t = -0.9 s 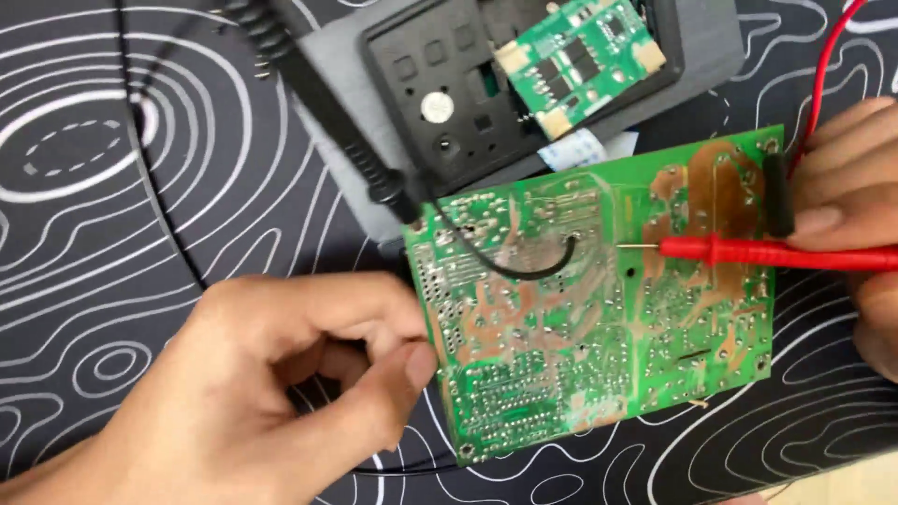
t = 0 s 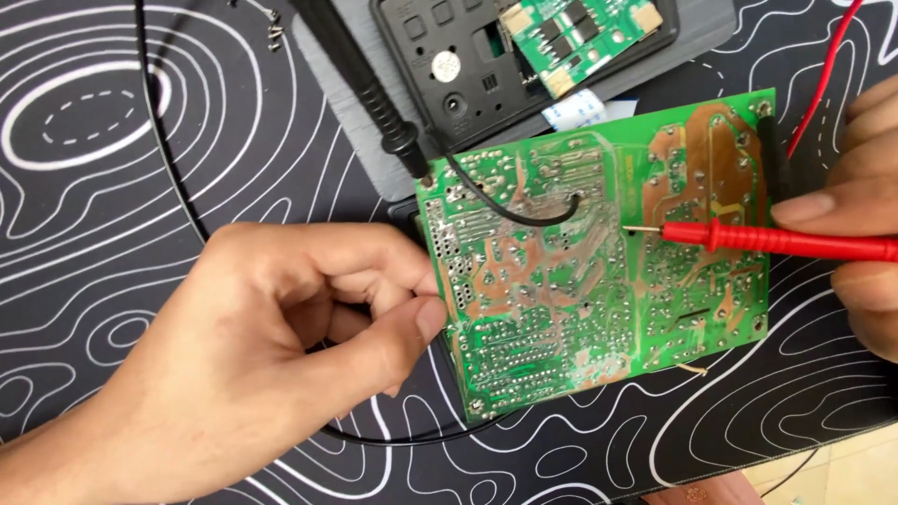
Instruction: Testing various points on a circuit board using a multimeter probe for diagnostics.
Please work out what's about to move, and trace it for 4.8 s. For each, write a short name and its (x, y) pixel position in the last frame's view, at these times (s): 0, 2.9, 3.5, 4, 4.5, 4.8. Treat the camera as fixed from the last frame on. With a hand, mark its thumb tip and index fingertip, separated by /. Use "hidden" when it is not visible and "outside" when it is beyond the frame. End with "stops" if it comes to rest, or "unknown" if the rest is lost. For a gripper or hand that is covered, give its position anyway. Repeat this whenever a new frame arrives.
red multimeter probe: (789, 243) hidden (804, 303) (788, 280) (777, 275) (795, 305)
large green circuit board: (600, 255) (604, 252) (598, 251) (596, 252) (583, 247) (594, 241)
left hand: (446, 314)/(408, 368) (437, 373)/(403, 373) (449, 395)/(412, 379) (449, 388)/(412, 361) (457, 378)/(414, 344) (456, 379)/(394, 366)

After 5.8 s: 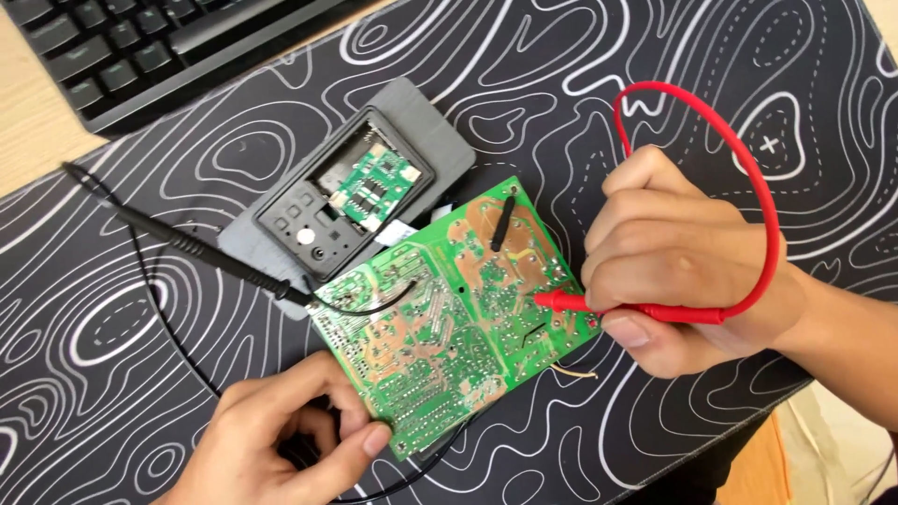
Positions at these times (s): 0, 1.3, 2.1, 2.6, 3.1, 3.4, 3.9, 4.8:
red multimeter probe: (624, 307) (680, 236) (653, 305) (664, 273) (628, 281) (579, 305) (568, 294) (657, 221)
right hand: (610, 317)/(592, 305) (664, 224)/(645, 227) (632, 313)/(619, 314) (657, 272)/(632, 278) (626, 289)/(589, 280) (579, 319)/(546, 310) (571, 303)/(540, 288) (664, 197)/(639, 227)

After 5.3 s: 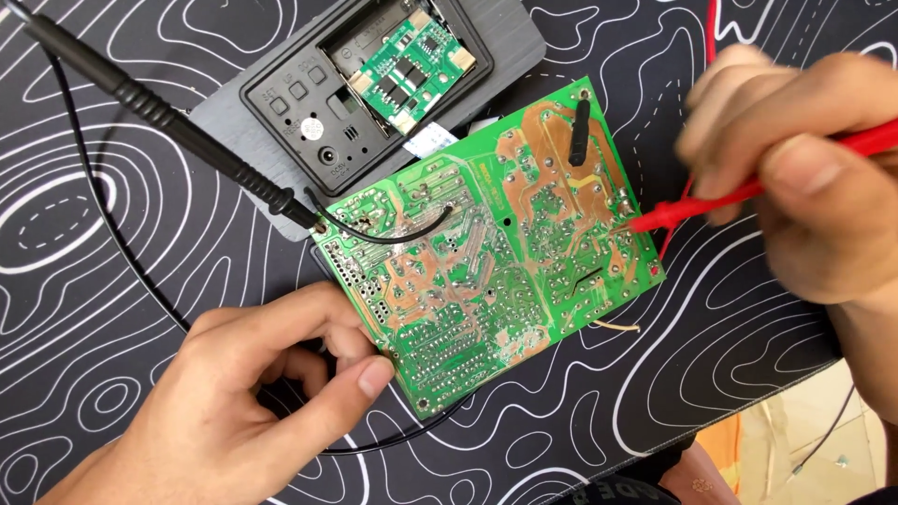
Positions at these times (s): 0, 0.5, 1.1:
red multimeter probe: (765, 182) (782, 194) (772, 211)
right hand: (782, 148)/(717, 186) (801, 159)/(747, 197) (774, 186)/(716, 223)

